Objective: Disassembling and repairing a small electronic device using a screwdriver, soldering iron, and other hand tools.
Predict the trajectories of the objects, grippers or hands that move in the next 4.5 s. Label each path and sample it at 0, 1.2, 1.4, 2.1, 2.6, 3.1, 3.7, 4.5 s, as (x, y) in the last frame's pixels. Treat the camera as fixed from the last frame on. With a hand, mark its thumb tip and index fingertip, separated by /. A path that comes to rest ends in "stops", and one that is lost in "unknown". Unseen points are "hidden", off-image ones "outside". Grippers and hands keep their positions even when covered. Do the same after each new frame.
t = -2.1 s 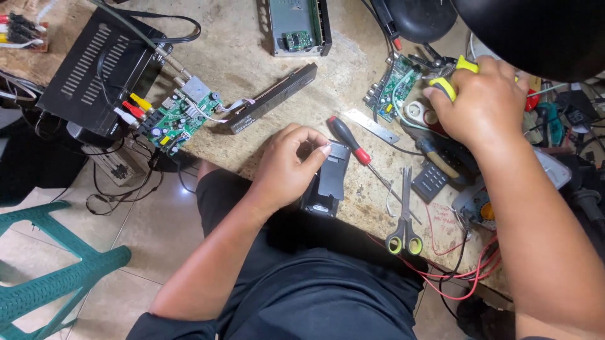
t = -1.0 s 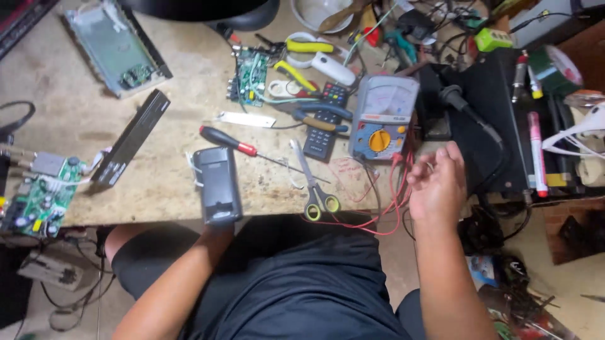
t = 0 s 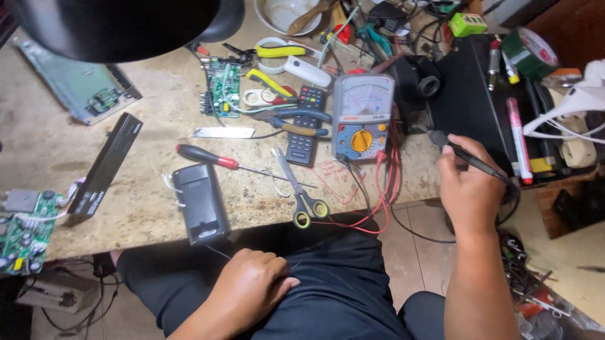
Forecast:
soldering iron: (460, 153) (254, 107) (261, 112) (250, 123) (248, 123) (247, 124) (246, 125) (252, 122)
thin solder wire: (219, 252) (123, 186) (136, 181) (136, 177) (136, 177) (136, 177) (136, 178) (128, 176)
left hand: (298, 282)/(277, 281) (119, 196)/(114, 188) (133, 190)/(129, 186) (123, 182)/(132, 178) (125, 181)/(132, 178) (125, 182)/(132, 178) (126, 181)/(132, 178) (120, 180)/(126, 176)
right hand: (451, 152)/(450, 140) (225, 113)/(221, 100) (234, 107)/(228, 113) (223, 113)/(221, 125) (221, 114)/(218, 128) (219, 115)/(217, 127) (218, 114)/(215, 127) (225, 110)/(223, 121)

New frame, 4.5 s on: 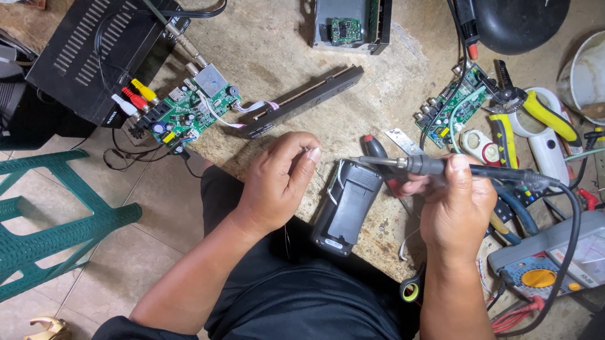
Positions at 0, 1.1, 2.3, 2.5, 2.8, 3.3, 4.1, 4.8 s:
soldering iron: (447, 168) (446, 177) (441, 179) (441, 179) (442, 179) (442, 179) (534, 207) outside
thin solder wire: (322, 152) (309, 248) (306, 247) (306, 247) (306, 248) (306, 248) (291, 249) hidden
left hand: (314, 151)/(319, 148) (325, 169)/(324, 176) (322, 168)/(321, 176) (322, 169)/(322, 176) (323, 169)/(322, 177) (322, 169)/(322, 176) (291, 170)/(293, 172) (339, 260)/(341, 255)
right hand: (460, 158)/(440, 160) (457, 170)/(440, 173) (451, 172)/(430, 173) (451, 172)/(430, 173) (451, 173)/(430, 174) (450, 173)/(430, 174) (551, 210)/(532, 193) outside

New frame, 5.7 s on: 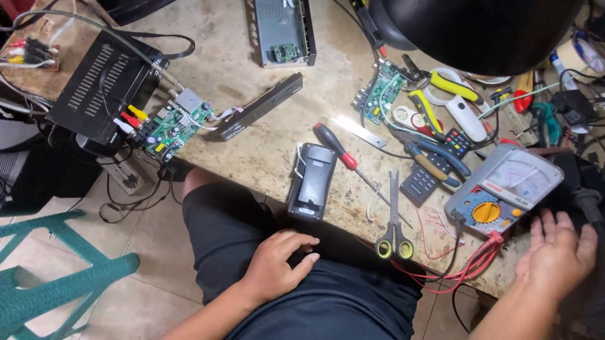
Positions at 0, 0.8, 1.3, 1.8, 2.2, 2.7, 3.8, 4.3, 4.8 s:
black handheld device with kickstand: (312, 181) (311, 173) (320, 177) (322, 176) (312, 179) (307, 185) (287, 155) (299, 156) (307, 163)
red and black screwdriver: (351, 163) (351, 163) (351, 163) (351, 163) (351, 163) (351, 163) (351, 163) (460, 114) (497, 196)
small black battery cover: hidden hidden hidden hidden hidden hidden (297, 164) (302, 172) (311, 175)
left hand: (315, 255)/(316, 243) (298, 199)/(290, 175) (310, 189)/(297, 161) (323, 186)/(310, 156) (312, 186)/(298, 142) (310, 193)/(298, 144) (290, 136)/(273, 117) (295, 153)/(290, 113) (320, 150)/(302, 121)
right hand: (564, 226)/(588, 224) (311, 200)/(310, 181) (357, 186)/(348, 171) (379, 184)/(368, 171) (349, 197)/(340, 185) (350, 203)/(336, 192) (370, 182)/(376, 168) (459, 106)/(474, 104) (502, 200)/(510, 185)

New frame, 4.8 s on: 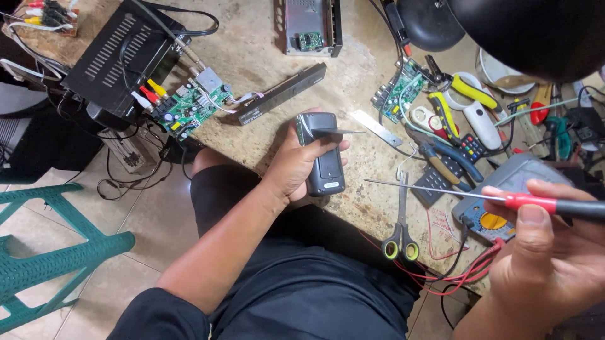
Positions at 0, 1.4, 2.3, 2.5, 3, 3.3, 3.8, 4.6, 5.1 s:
black handheld device with kickstand: (321, 154) (330, 166) (331, 163) (331, 163) (330, 162) (326, 162) (306, 159) (309, 159) (322, 162)
red and black screwdriver: (520, 201) (444, 193) (435, 171) (445, 164) (442, 170) (457, 167) (411, 101) (348, 68) (348, 68)
small black battery cover: (327, 166) (335, 180) (338, 177) (337, 177) (336, 176) (333, 175) (313, 169) (316, 170) (335, 174)
left hand: (339, 141)/(321, 111) (350, 159)/(336, 122) (351, 152)/(337, 120) (352, 150)/(337, 120) (351, 148)/(336, 118) (348, 148)/(333, 117) (323, 144)/(302, 116) (325, 143)/(303, 116) (333, 151)/(307, 121)
right hand: (527, 205)/(533, 191) (460, 193)/(576, 173) (408, 178)/(412, 164) (409, 174)/(419, 151) (386, 177)/(400, 159) (405, 176)/(413, 145) (385, 132)/(388, 117) (347, 98)/(360, 85) (331, 183)/(341, 168)

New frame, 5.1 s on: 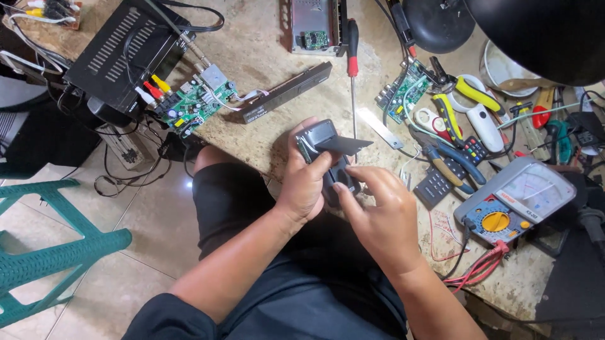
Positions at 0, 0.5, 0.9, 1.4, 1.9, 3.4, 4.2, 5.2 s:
black handheld device with kickstand: (327, 161) (330, 165) (329, 163) (329, 166) (328, 168) (316, 184) (372, 115) (364, 132)
small black battery cover: (339, 175) (346, 175) (345, 167) (344, 170) (344, 171) (339, 169) (424, 119) (399, 103)
left hand: (338, 151)/(313, 120) (341, 155)/(315, 120) (338, 156)/(316, 114) (340, 167)/(318, 112) (336, 167)/(317, 116) (288, 147)/(309, 133) (363, 64)/(388, 79) (346, 80)/(371, 89)
right hand: (337, 183)/(347, 168) (340, 182)/(354, 162) (345, 176)/(357, 158) (347, 183)/(358, 156) (348, 185)/(356, 162) (336, 181)/(351, 170) (421, 73)/(434, 78) (395, 91)/(404, 93)

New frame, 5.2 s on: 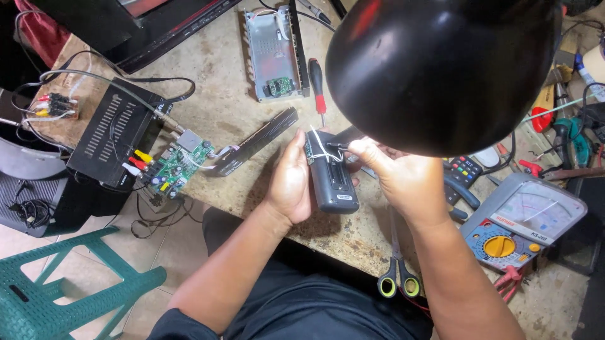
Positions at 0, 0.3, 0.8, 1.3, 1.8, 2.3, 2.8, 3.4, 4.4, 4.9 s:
black handheld device with kickstand: (331, 173) (328, 180) (330, 187) (326, 193) (319, 197) (314, 203) (315, 202) (317, 203) (303, 212) (299, 202)
small black battery cover: (348, 149) (347, 158) (350, 167) (345, 182) (329, 203) (327, 207) (325, 199) (326, 197) (312, 215) (309, 211)
left hand: (303, 128)/(333, 129) (302, 134)/(333, 134) (303, 141)/(334, 143) (296, 147)/(329, 144) (295, 165)/(312, 146) (320, 204)/(307, 145) (318, 200)/(305, 154) (308, 203)/(305, 166) (311, 208)/(299, 162) (301, 201)/(285, 159)
right hand: (340, 140)/(352, 138) (343, 153)/(355, 156) (343, 161)/(357, 163) (343, 182)/(355, 180) (323, 226)/(328, 209) (330, 225)/(332, 209) (334, 214)/(336, 201) (331, 213)/(337, 201) (317, 235)/(322, 223) (310, 222)/(316, 216)

